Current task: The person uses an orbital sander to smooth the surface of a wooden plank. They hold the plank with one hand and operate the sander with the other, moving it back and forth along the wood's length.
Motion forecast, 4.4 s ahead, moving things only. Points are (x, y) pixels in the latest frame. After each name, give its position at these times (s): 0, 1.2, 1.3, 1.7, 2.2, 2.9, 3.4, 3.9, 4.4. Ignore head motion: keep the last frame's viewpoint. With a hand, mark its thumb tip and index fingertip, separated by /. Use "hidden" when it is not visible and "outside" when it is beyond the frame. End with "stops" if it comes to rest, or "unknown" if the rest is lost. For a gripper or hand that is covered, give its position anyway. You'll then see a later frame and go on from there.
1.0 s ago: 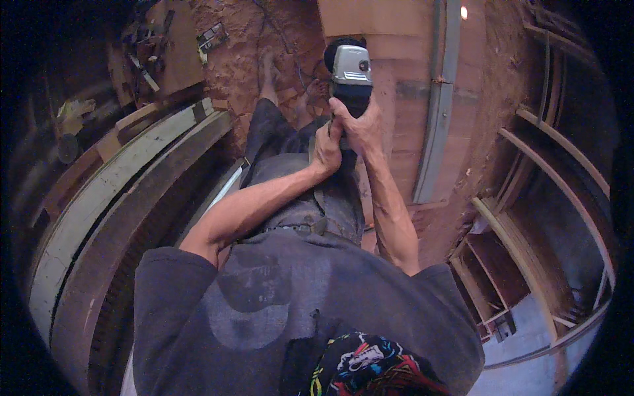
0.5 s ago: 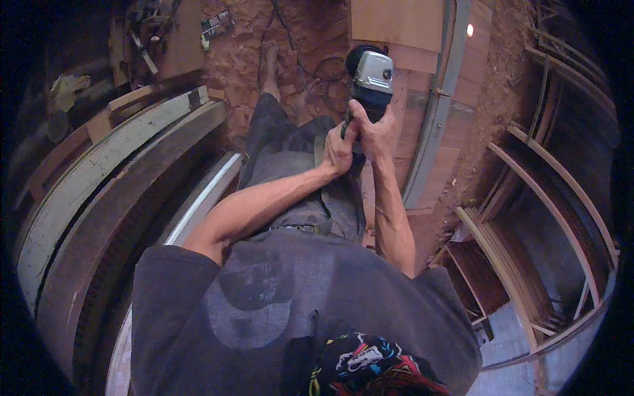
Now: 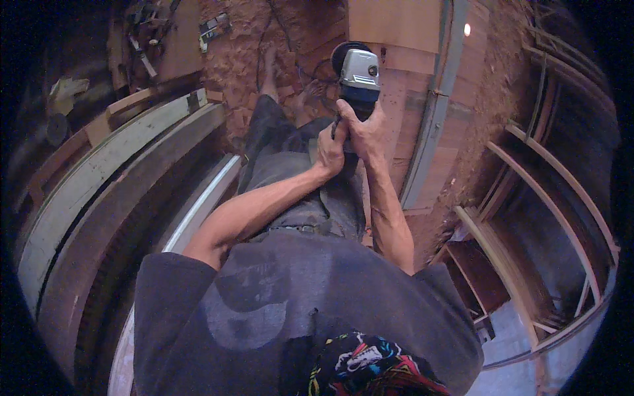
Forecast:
corded power sander with silver head: (358, 101) (387, 104) (410, 109) (359, 97) (437, 112) (440, 171) (439, 165) (440, 167) (439, 172)
wide wooden plank with tenon ends: (393, 28) (393, 28) (393, 28) (393, 28) (393, 28) outside outside outside outside
left hand: (344, 120)/(348, 130) (374, 121)/(375, 129) (391, 120)/(387, 131) (345, 121)/(357, 122) (424, 119)/(410, 122) (337, 11)/(322, 9) outside (295, 24)/(305, 3) (241, 18)/(227, 23)
right hand: (338, 102)/(353, 98) (375, 103)/(386, 100) (394, 102)/(400, 103) (350, 105)/(367, 97) (435, 104)/(434, 103) (455, 168)/(439, 161) (457, 165)/(441, 154) (459, 167)/(443, 157) (462, 172)/(441, 159)

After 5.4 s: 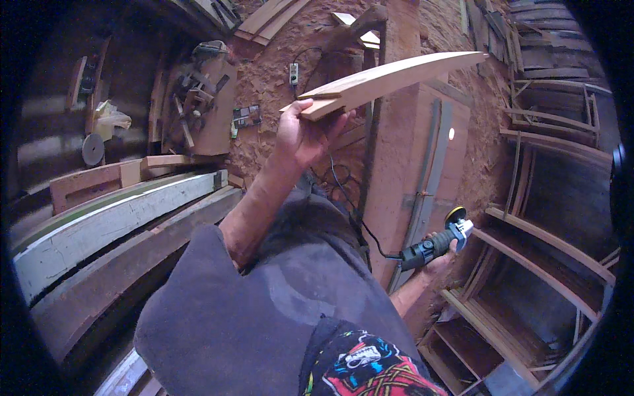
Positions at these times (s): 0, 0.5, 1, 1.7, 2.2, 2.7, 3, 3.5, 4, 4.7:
wide wooden plank with tenon ends: (391, 77) (411, 78) (420, 80) (398, 113) (391, 111) (393, 117) (418, 128) (431, 132) (419, 113) (381, 93)
left hand: (307, 101)/(335, 96) (314, 93)/(348, 90) (321, 95)/(354, 93) (330, 143)/(337, 141) (307, 129)/(314, 130) (303, 101)/(304, 114) (334, 126)/(329, 129) (351, 148)/(342, 142) (313, 126)/(313, 129) (297, 153)/(298, 155)

